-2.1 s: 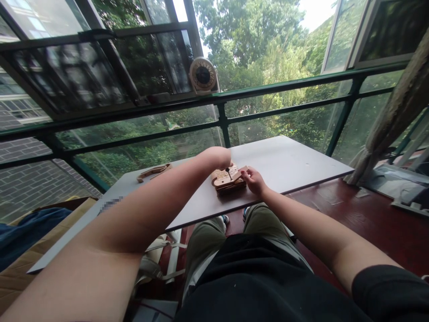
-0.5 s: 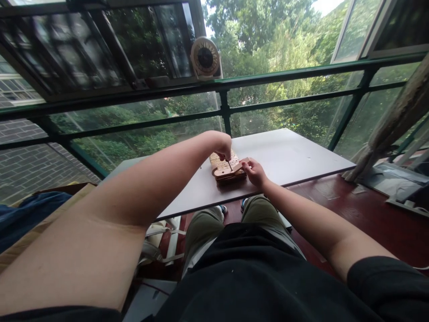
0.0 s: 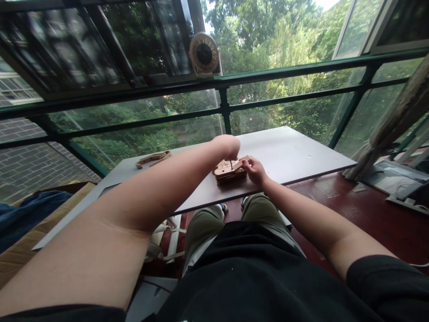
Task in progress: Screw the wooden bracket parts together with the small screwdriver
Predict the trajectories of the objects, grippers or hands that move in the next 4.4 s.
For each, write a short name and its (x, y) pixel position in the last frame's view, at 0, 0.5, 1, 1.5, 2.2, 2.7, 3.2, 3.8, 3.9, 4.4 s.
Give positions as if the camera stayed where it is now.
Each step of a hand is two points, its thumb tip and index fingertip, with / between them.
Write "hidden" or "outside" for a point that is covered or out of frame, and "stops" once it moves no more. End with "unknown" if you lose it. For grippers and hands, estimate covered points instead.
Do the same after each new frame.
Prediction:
small black-handled screwdriver: (231, 163) (231, 163) (231, 164) hidden hidden (232, 152) (231, 151) (231, 151) (231, 151) (229, 156)
curved wooden hook bracket: (229, 170) (228, 170) (228, 170) (237, 169) (239, 169) (243, 168) (240, 164) (240, 163) (239, 162) (229, 169)
right hand: (243, 161)/(240, 163) (243, 161)/(240, 163) (242, 161)/(241, 163) (243, 161)/(243, 166) (243, 161)/(244, 166) (246, 158)/(243, 163) (238, 151)/(230, 157) (230, 144)/(231, 142) (231, 145)/(232, 143) (230, 150)/(230, 145)

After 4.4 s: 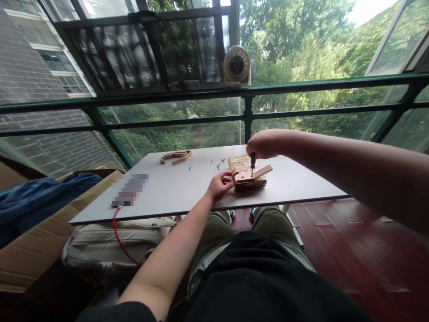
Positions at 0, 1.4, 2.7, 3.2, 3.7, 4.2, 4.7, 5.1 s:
right hand: (254, 156)/(256, 152) (255, 168)/(253, 162) (250, 171)/(249, 162) (252, 172)/(253, 164) (252, 171)/(253, 164) (255, 167)/(255, 165) (247, 166)/(262, 166) (254, 167)/(252, 166)

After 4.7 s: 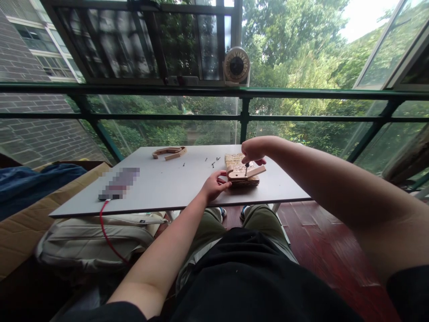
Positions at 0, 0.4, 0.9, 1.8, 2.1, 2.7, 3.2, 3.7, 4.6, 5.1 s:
right hand: (242, 165)/(256, 165) (248, 166)/(246, 165) (242, 166)/(253, 165) (248, 165)/(241, 161) (248, 167)/(245, 167) (244, 170)/(250, 165) (242, 167)/(245, 166) (241, 165)/(255, 167) (250, 165)/(250, 163) (249, 164)/(253, 164)

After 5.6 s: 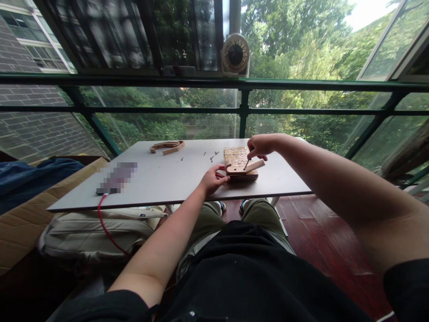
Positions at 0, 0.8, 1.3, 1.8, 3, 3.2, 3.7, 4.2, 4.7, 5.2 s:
right hand: (249, 159)/(255, 158) (247, 161)/(248, 158) (245, 162)/(246, 159) (245, 162)/(246, 158) (247, 161)/(247, 157) (247, 160)/(248, 157) (249, 159)/(248, 157) (250, 159)/(250, 157) (249, 162)/(245, 158) (246, 162)/(253, 164)

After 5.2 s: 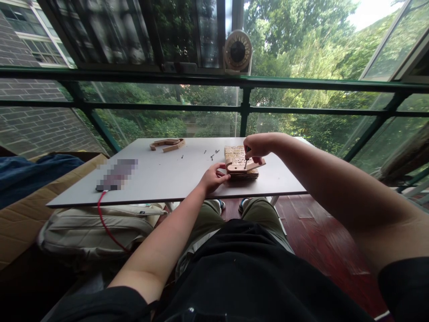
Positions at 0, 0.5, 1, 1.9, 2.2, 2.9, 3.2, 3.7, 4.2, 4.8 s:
right hand: (247, 160)/(254, 163) (244, 158)/(254, 162) (249, 160)/(246, 159) (247, 161)/(244, 160) (246, 160)/(247, 161) (247, 158)/(253, 161) (246, 159)/(248, 160) (244, 158)/(253, 160) (241, 156)/(256, 161) (247, 151)/(246, 148)

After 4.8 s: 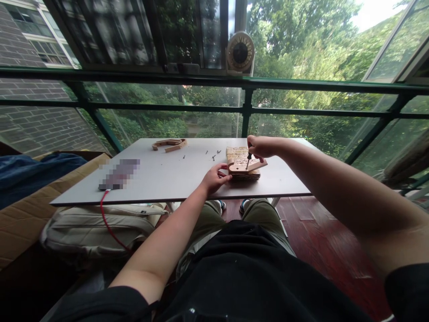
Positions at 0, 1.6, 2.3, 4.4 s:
left hand: (232, 177)/(229, 167) (231, 178)/(228, 169) (231, 177)/(229, 169) (181, 145)/(180, 144)
right hand: (250, 152)/(248, 149) (246, 151)/(251, 154) (256, 155)/(255, 156) unknown

